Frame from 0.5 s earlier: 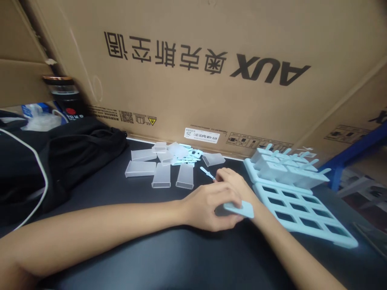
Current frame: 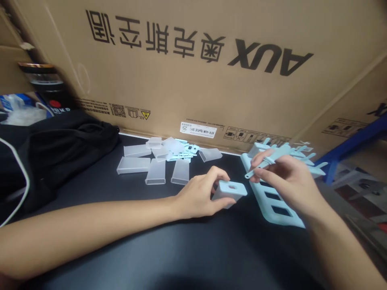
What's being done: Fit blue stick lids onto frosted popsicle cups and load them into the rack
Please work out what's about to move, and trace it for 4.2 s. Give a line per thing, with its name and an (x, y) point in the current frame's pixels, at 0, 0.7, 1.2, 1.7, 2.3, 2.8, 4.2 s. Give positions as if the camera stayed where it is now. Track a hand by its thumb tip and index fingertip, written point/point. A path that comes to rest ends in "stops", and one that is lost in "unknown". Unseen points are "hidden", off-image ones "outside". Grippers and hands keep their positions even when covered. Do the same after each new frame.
frosted popsicle cup: (224, 196) (234, 193) (271, 177) (271, 179) (275, 178) stops
blue slotted lid: (233, 188) (249, 186) (290, 174) (283, 171) stops
blue popsicle stick: (221, 172) (262, 180) (301, 172) (294, 167) (291, 167) stops
frosted popsicle cup: (210, 154) (210, 154) (210, 154) (210, 154) (210, 154) (210, 154) (227, 183)
left hand: (233, 203)/(226, 181) (236, 208)/(226, 181) (229, 201)/(227, 192) (224, 201)/(226, 199) (217, 185)/(216, 177) (208, 168)/(205, 163) (212, 197)/(222, 169)

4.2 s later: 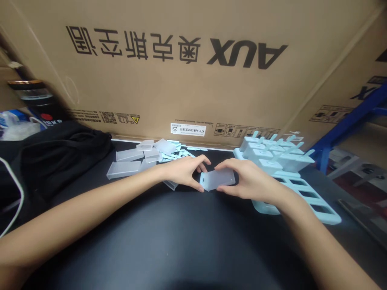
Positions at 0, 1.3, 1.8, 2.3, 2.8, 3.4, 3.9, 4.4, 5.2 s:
frosted popsicle cup: (219, 179) (207, 174) (206, 174) (218, 170) (232, 162) (237, 161) (243, 170) (308, 165) (283, 175)
blue slotted lid: (203, 180) (202, 186) (202, 186) (212, 180) (221, 160) (226, 153) (262, 161) (339, 159) (292, 168)
blue popsicle stick: (200, 149) (200, 149) (200, 149) (200, 149) (202, 148) (217, 147) (274, 153) (359, 155) (300, 163)
frosted popsicle cup: (124, 169) (124, 169) (124, 169) (124, 169) (124, 169) (124, 169) (124, 169) (136, 168) (161, 163)
frosted popsicle cup: (129, 155) (129, 155) (129, 155) (129, 155) (129, 155) hidden hidden (133, 155) (157, 151)
left hand: (203, 193)/(211, 166) (204, 191)/(214, 167) (190, 171)/(195, 159) (184, 157)/(191, 158) (194, 148)/(196, 148) (211, 143)/(214, 148) (185, 140)/(187, 122) (138, 168)/(137, 155) (165, 158)/(161, 151)
right hand: (222, 187)/(217, 173) (205, 185)/(203, 165) (204, 184)/(205, 168) (215, 174)/(216, 164) (230, 165)/(236, 159) (234, 165)/(232, 153) (255, 168)/(252, 154) (331, 163)/(326, 159) (294, 171)/(284, 168)

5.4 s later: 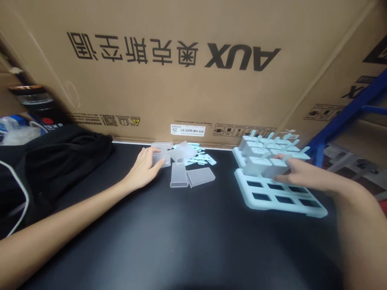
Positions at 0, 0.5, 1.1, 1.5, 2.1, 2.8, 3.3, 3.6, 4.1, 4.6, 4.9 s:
frosted popsicle cup: (273, 170) (272, 169) (286, 170) stops
blue slotted lid: (278, 163) (277, 163) (293, 163) stops
blue popsicle stick: (287, 158) (286, 158) (301, 156) stops
frosted popsicle cup: (201, 176) (201, 176) (201, 176) (201, 176) (204, 180) (205, 184) (204, 190) (195, 195) (190, 181) (200, 184) (202, 186)
blue slotted lid: (209, 160) (209, 160) (209, 160) (209, 160) (219, 168) (224, 166) (215, 174) (221, 171) (217, 192) (214, 202) (216, 198)
frosted popsicle cup: (161, 160) (153, 164) stops
left hand: (164, 159)/(160, 153) (179, 178)/(180, 169) (203, 184)/(196, 170) (206, 187)/(196, 175) (206, 192)/(197, 176) (207, 197)/(204, 182) (201, 187)/(201, 189) (201, 191)/(202, 191) (195, 182)/(197, 180) (205, 187)/(204, 183) (206, 202)/(208, 183)
right hand: (275, 174)/(269, 163) (267, 175)/(272, 161) (281, 171)/(294, 157) (232, 160)/(224, 154) (224, 170)/(228, 174) (227, 168)/(233, 170) (222, 176)/(220, 174) (226, 172)/(223, 168) (223, 190)/(216, 174) (221, 200)/(207, 186) (222, 197)/(209, 184)

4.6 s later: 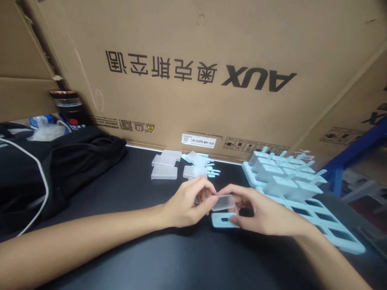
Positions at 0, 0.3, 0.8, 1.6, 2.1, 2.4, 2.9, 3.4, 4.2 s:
frosted popsicle cup: (223, 202) (224, 203) (223, 207) (223, 210) (220, 207) (216, 202) (221, 213) (219, 215) (225, 217)
blue slotted lid: (225, 220) (228, 216) (243, 191) (226, 198) (227, 193) (220, 188) (226, 204) (228, 207) (229, 207)
blue popsicle stick: hidden hidden hidden hidden hidden hidden (211, 173) (215, 182) (223, 192)
left hand: (217, 202)/(215, 198) (216, 219)/(220, 199) (215, 209)/(214, 194) (217, 207)/(221, 197) (217, 200)/(224, 191) (215, 194)/(219, 188) (216, 214)/(221, 203) (216, 218)/(222, 205) (216, 215)/(222, 202)
right hand: (232, 219)/(218, 201) (234, 215)/(221, 199) (249, 189)/(254, 185) (231, 200)/(233, 199) (225, 203)/(216, 186) (218, 204)/(212, 176) (221, 186)/(211, 176) (220, 185)/(223, 189) (229, 204)/(230, 210)

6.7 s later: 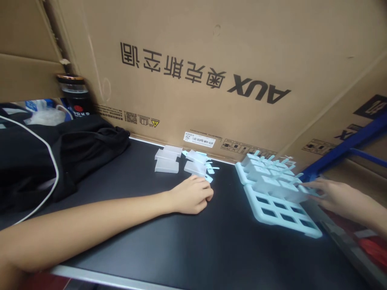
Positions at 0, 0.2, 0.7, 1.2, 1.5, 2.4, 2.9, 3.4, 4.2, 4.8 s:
frosted popsicle cup: hidden hidden hidden (207, 183) (202, 181) (199, 174) (206, 183) (216, 186) (214, 187) (213, 176)
blue slotted lid: (209, 178) (209, 178) (209, 178) (209, 178) (209, 178) (216, 191) (218, 194) (210, 195) (209, 197) (198, 168)
left hand: (204, 199)/(206, 200) (205, 199)/(206, 201) (204, 199)/(205, 201) (202, 200)/(207, 200) (205, 192)/(206, 190) (208, 177)/(200, 162) (214, 190)/(212, 172) (211, 199)/(214, 179) (211, 199)/(207, 187) (208, 175)/(201, 167)
right hand: (309, 189)/(300, 189) (302, 193)/(295, 187) (288, 197)/(297, 186) (307, 194)/(319, 176) (228, 186)/(224, 184) (213, 191)/(214, 190) (214, 189)/(211, 169) (220, 194)/(210, 171) (217, 195)/(209, 175) (223, 172)/(217, 164)

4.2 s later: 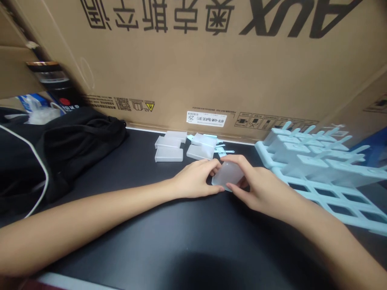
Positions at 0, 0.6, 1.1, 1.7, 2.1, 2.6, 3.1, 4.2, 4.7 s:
frosted popsicle cup: (228, 175) (226, 161) (224, 178) (227, 185) (226, 181) (225, 179) (299, 195) (373, 198) (367, 197)
blue slotted lid: (223, 188) (204, 153) (223, 167) (227, 174) (227, 169) (223, 168) (334, 190) outside (386, 187)
blue popsicle stick: (227, 152) (227, 152) (218, 154) (235, 151) (256, 154) (228, 158) (280, 164) outside outside
frosted popsicle cup: (200, 151) (200, 151) (200, 151) (200, 151) (200, 151) (200, 151) (200, 151) (195, 158) (224, 186)
left hand: (225, 190)/(219, 176) (219, 161)/(209, 152) (228, 183)/(225, 175) (230, 197)/(236, 180) (228, 192)/(231, 175) (221, 188)/(217, 182) (229, 198)/(230, 185) (220, 183)/(221, 178) (228, 193)/(229, 183)
right hand: (234, 185)/(221, 161) (240, 155)/(230, 146) (230, 164)/(222, 158) (240, 159)/(236, 153) (256, 155)/(264, 155) (221, 177)/(222, 164) (299, 190)/(323, 169) (362, 188)/outside (347, 195)/outside

